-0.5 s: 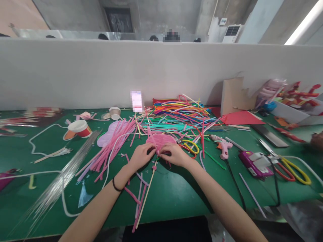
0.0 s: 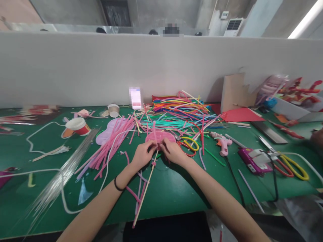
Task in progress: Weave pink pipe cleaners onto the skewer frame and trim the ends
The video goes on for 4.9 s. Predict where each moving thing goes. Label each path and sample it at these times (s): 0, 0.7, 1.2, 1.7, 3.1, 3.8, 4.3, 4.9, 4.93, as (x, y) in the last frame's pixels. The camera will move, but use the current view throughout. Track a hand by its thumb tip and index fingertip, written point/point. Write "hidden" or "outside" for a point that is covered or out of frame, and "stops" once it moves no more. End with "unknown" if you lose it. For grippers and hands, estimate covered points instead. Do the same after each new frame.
pink woven fan on a skewer frame: (160, 141) (160, 141) (158, 140) (158, 140) (160, 137) (156, 133) (151, 131) (144, 130) (144, 130)
pink pipe cleaner: (156, 140) (159, 145) (162, 147) (167, 148) (168, 143) (169, 141) (165, 140) (158, 136) (158, 136)
left hand: (157, 147)/(158, 149) (158, 146)/(158, 144) (146, 143)/(145, 145) (148, 142)/(145, 142) (159, 146)/(159, 144) (154, 142)/(154, 143) (150, 142)/(149, 142) (143, 138)/(144, 138) (143, 138)/(143, 138)
right hand: (161, 146)/(161, 146) (158, 146)/(158, 149) (164, 148)/(165, 149) (165, 149)/(166, 151) (166, 143)/(166, 145) (173, 139)/(174, 144) (174, 138)/(174, 138) (182, 144)/(183, 138) (182, 143)/(183, 137)

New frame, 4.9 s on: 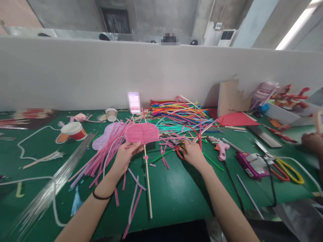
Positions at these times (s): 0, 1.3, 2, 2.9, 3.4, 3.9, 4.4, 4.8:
pink woven fan on a skewer frame: (143, 135) (139, 130) (138, 129) (147, 134) (148, 132) (148, 133) (147, 133) (143, 131)
pink pipe cleaner: (156, 141) (152, 135) (151, 131) (159, 140) (159, 139) (158, 139) (156, 140) (146, 141)
red-handled scissors: (180, 149) (191, 141) (181, 144) (172, 151) (172, 149) (173, 150) (173, 149) (178, 147)
left hand: (142, 143)/(142, 143) (132, 141)/(133, 143) (129, 141)/(129, 142) (140, 145)/(141, 146) (141, 145)/(142, 146) (141, 145)/(142, 146) (141, 144)/(141, 145) (137, 142)/(137, 144)
right hand: (181, 148)/(181, 142) (185, 136)/(186, 136) (172, 149)/(177, 137) (165, 155)/(169, 143) (167, 151)/(167, 146) (167, 150)/(167, 148) (168, 148)/(169, 150) (171, 144)/(173, 145)

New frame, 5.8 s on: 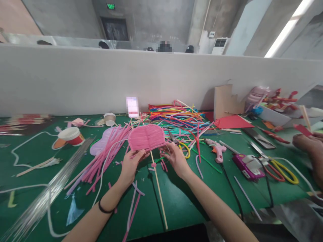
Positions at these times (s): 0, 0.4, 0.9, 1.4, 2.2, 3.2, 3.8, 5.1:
pink woven fan on a skewer frame: (147, 139) (152, 139) (152, 141) (156, 143) (162, 140) (155, 145) (153, 143) (150, 144)
pink pipe cleaner: (150, 149) (154, 151) (154, 153) (156, 155) (158, 153) (152, 158) (151, 155) (152, 159)
left hand: (146, 150)/(146, 149) (149, 152)/(150, 150) (150, 153)/(151, 151) (153, 156)/(152, 156) (154, 156)/(153, 158) (156, 160)/(156, 161) (155, 158)/(154, 162) (154, 157)/(153, 161)
right hand: (171, 142)/(163, 144) (165, 147)/(164, 150) (163, 151)/(162, 153) (163, 155)/(161, 154) (168, 146)/(165, 149) (162, 153)/(159, 156) (160, 156)/(160, 158) (164, 149)/(161, 153)

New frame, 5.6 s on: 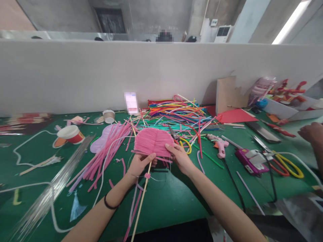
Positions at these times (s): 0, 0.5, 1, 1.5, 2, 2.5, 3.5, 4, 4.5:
pink woven fan on a skewer frame: (154, 144) (154, 144) (154, 145) (148, 142) (144, 145) (146, 157) (147, 177) stops
pink pipe cleaner: (152, 157) (152, 154) (152, 153) (149, 153) (150, 157) (162, 160) (158, 167) stops
left hand: (156, 154)/(156, 159) (153, 150)/(153, 160) (151, 150)/(152, 157) (152, 149)/(151, 152) (154, 152)/(153, 154) unknown
right hand: (167, 145)/(165, 149) (160, 154)/(160, 158) (160, 155)/(162, 158) (164, 147)/(160, 154) (166, 146)/(165, 146) (164, 139)/(164, 139) (149, 152)/(146, 153) (146, 152)/(148, 153) (144, 153)/(149, 153)

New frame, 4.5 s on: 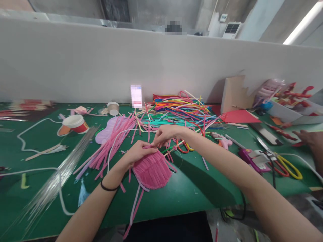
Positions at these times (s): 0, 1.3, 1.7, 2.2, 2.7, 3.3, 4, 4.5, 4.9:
pink woven fan on a skewer frame: (152, 168) (157, 150) (157, 149) (163, 160) (161, 165) stops
pink pipe cleaner: (164, 158) (159, 137) (158, 136) (160, 148) (156, 152) stops
left hand: (159, 149)/(154, 154) (151, 139)/(150, 137) (151, 138)/(147, 137) (150, 138)/(158, 145) (161, 150)/(157, 157) (162, 152)/(160, 155) (164, 152)/(163, 153) stops
right hand: (151, 146)/(155, 146) (173, 136)/(172, 138) (172, 140)/(172, 141) (171, 140)/(170, 140) (166, 142)/(166, 143) (170, 142)/(167, 142) (170, 141)/(169, 145) (168, 143)/(167, 146) (169, 141)/(167, 147)

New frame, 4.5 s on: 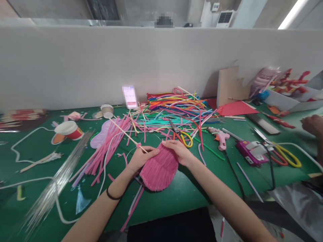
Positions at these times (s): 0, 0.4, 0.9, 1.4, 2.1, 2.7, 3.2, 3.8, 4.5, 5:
pink woven fan on a skewer frame: (159, 167) (158, 168) (158, 162) (157, 154) (155, 158) (154, 157) (160, 133) (157, 135) (158, 152) (160, 147)
pink pipe cleaner: (151, 155) (151, 155) (152, 150) (154, 140) (154, 143) (151, 143) (160, 122) (156, 145) (161, 164) (162, 159)
left hand: (160, 152)/(159, 154) (160, 152)/(158, 154) (154, 144)/(158, 148) (150, 143)/(151, 143) (155, 145)/(155, 145) (152, 144)/(151, 144) (133, 133)/(143, 134) (146, 143)/(146, 135) (156, 148)/(155, 142) (152, 144)/(151, 141)
right hand: (162, 143)/(162, 146) (163, 141)/(163, 147) (165, 139)/(165, 144) (168, 136)/(168, 141) (160, 144)/(159, 143) (165, 139)/(164, 142) (168, 138)/(168, 133) (177, 130)/(172, 129) (162, 146)/(163, 139) (169, 138)/(167, 136)

